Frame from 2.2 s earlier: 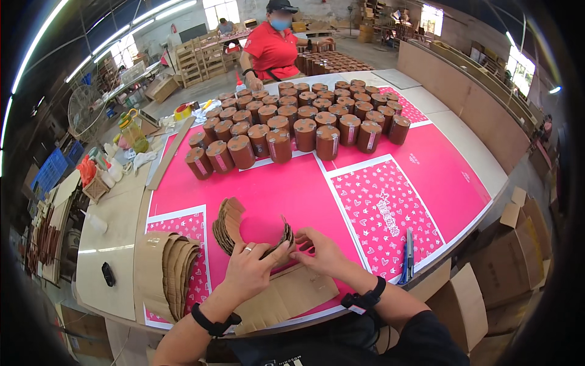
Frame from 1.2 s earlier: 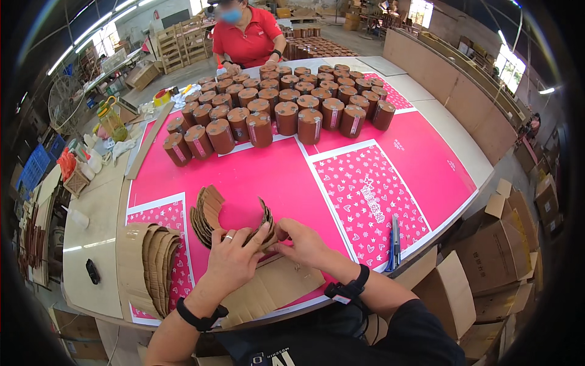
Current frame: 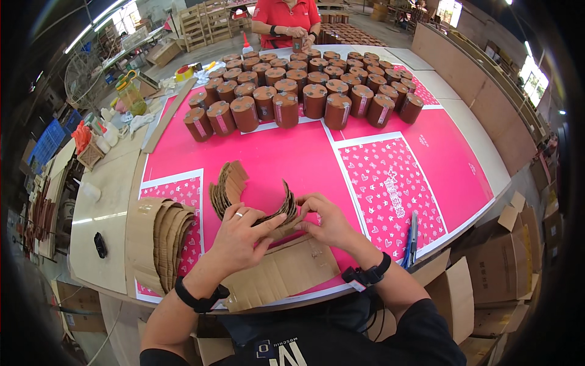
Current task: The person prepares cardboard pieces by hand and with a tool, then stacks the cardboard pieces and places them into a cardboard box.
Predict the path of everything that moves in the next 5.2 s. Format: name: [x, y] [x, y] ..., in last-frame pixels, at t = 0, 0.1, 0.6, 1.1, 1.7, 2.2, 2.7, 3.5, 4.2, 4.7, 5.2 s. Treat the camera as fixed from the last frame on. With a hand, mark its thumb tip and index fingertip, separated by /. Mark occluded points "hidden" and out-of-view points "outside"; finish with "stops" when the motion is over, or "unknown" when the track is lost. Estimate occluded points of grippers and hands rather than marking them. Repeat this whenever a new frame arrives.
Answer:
bundle of brown cardboard strips: [250, 218] [251, 218] [252, 213] [251, 217] [244, 196] [246, 174] [242, 170] [242, 182] [247, 215] [251, 221] [251, 224]
left hand: [268, 238]/[282, 216] [269, 236]/[281, 216] [271, 224]/[278, 213] [279, 225]/[280, 214] [293, 220]/[288, 209] [298, 196]/[288, 197] [296, 194]/[291, 186] [305, 211]/[293, 199] [279, 218]/[277, 213] [268, 237]/[278, 219] [267, 243]/[282, 220]
right hand: [297, 226]/[302, 217] [296, 227]/[301, 218] [300, 221]/[301, 201] [300, 227]/[297, 206] [303, 217]/[305, 204] [307, 195]/[304, 185] [308, 174]/[305, 165] [310, 182]/[310, 172] [298, 216]/[300, 203] [296, 229]/[298, 214] [299, 233]/[295, 222]

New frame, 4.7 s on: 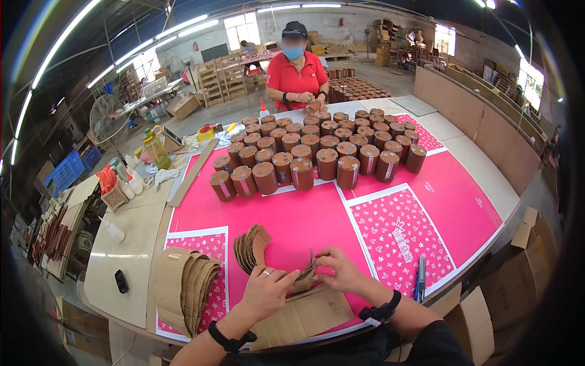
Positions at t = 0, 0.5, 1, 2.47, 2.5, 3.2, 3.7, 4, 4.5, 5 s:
left hand: [288, 287]/[297, 271] [287, 291]/[300, 272] [286, 290]/[297, 277] [285, 292]/[298, 280] [284, 292]/[298, 280] [285, 290]/[297, 268] [298, 291]/[297, 259] stops
right hand: [313, 279]/[315, 266] [316, 282]/[312, 273] [323, 266]/[314, 252] [314, 271]/[308, 267] [314, 272]/[308, 268] [307, 281]/[303, 263] [308, 285]/[308, 249] [311, 283]/[314, 253] [311, 282]/[311, 258] [310, 279]/[305, 251]

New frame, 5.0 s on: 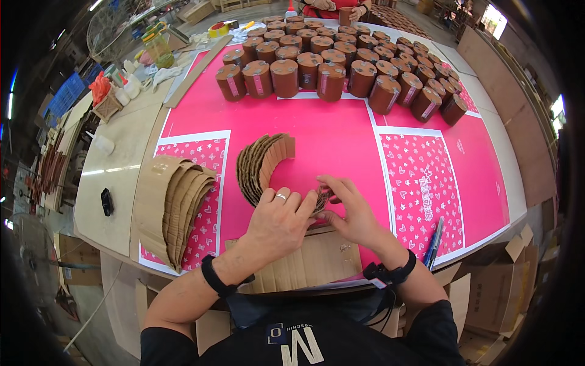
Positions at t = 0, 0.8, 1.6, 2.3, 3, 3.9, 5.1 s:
bundle of brown cardboard strips: [271, 192] [270, 192] [270, 188] [270, 184] [279, 232] [299, 248] [296, 219]
left hand: [308, 221]/[311, 191] [315, 224]/[311, 190] [307, 219]/[304, 198] [307, 215]/[302, 202] [294, 215]/[276, 198] [289, 248]/[272, 220] [277, 239]/[270, 196]
right hand: [322, 212]/[323, 176] [320, 210]/[324, 192] [318, 212]/[324, 186] [323, 207]/[319, 190] [319, 198]/[330, 166] [325, 233]/[314, 197] [320, 228]/[315, 190]

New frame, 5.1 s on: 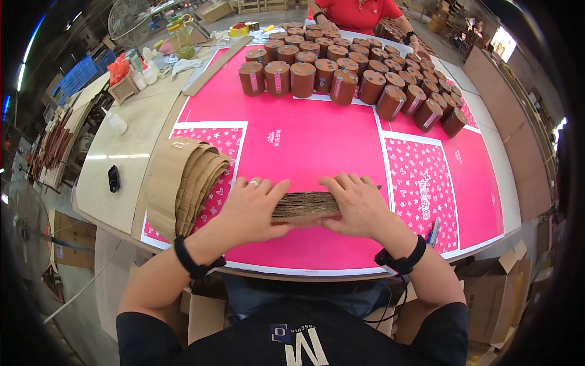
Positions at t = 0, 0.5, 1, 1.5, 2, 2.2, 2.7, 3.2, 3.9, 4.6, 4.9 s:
bundle of brown cardboard strips: [304, 207] [287, 186] [291, 191] [302, 197] [294, 205] [298, 206] [297, 210] [301, 211] [298, 220] [309, 216] [314, 217]
left hand: [285, 225]/[282, 182] [269, 206]/[259, 183] [262, 211]/[251, 182] [272, 224]/[240, 172] [255, 221]/[242, 200] [263, 227]/[234, 188] [257, 236]/[221, 185] [261, 245]/[236, 185] [253, 227]/[244, 209] [267, 212]/[258, 181] [277, 227]/[266, 211]
right hand: [326, 217]/[324, 181] [298, 203]/[309, 174] [285, 210]/[281, 169] [289, 220]/[279, 179] [342, 214]/[346, 185] [341, 219]/[351, 184] [336, 228]/[363, 176] [343, 235]/[354, 187] [343, 217]/[359, 194] [350, 211]/[369, 184] [317, 247]/[312, 221]

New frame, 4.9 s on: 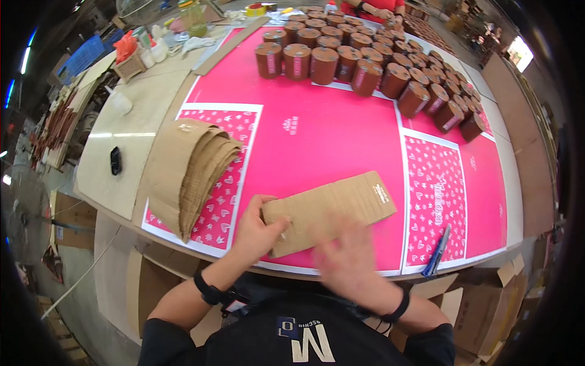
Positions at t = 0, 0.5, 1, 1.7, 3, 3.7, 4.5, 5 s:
bundle of brown cardboard strips: [329, 212] [327, 201] [328, 197] [330, 200] [329, 199] [330, 212] [320, 202] [351, 141]
left hand: [289, 220]/[278, 202] [289, 255]/[287, 220] [314, 258]/[315, 241] [329, 229]/[317, 229] [307, 268]/[325, 230] [313, 250]/[315, 230] [283, 196]/[287, 178] [300, 154]/[309, 146]
right hand: [329, 245]/[328, 218] [332, 255]/[327, 238] [324, 257]/[334, 242] [338, 219]/[344, 230] [338, 261]/[344, 259] [329, 269]/[344, 229] [324, 246]/[367, 185] [357, 193]/[384, 148]

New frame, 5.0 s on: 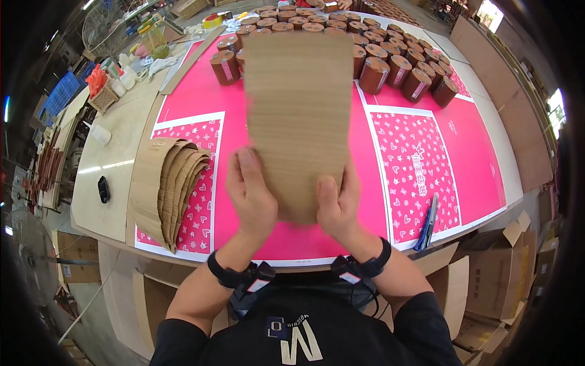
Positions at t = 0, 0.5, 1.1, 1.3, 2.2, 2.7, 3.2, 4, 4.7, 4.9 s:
bundle of brown cardboard strips: [298, 128] [258, 198] [300, 180] [305, 163] [272, 201] [282, 200] [264, 204] stops
left hand: [250, 151]/[262, 142] [221, 210]/[244, 182] [279, 146]/[282, 172] [274, 128]/[290, 151] [284, 219]/[280, 174] [265, 222]/[281, 178] [301, 222]/[307, 173] [301, 225]/[308, 168] [305, 222]/[313, 176] [307, 220]/[312, 183]
right hand: [311, 178]/[335, 128] [284, 236]/[290, 184] [290, 191]/[317, 166] [303, 206]/[330, 162] [285, 233]/[280, 195] [334, 215]/[335, 158] [324, 217]/[336, 159] [321, 220]/[339, 162] [324, 219]/[337, 200] [327, 217]/[341, 189]

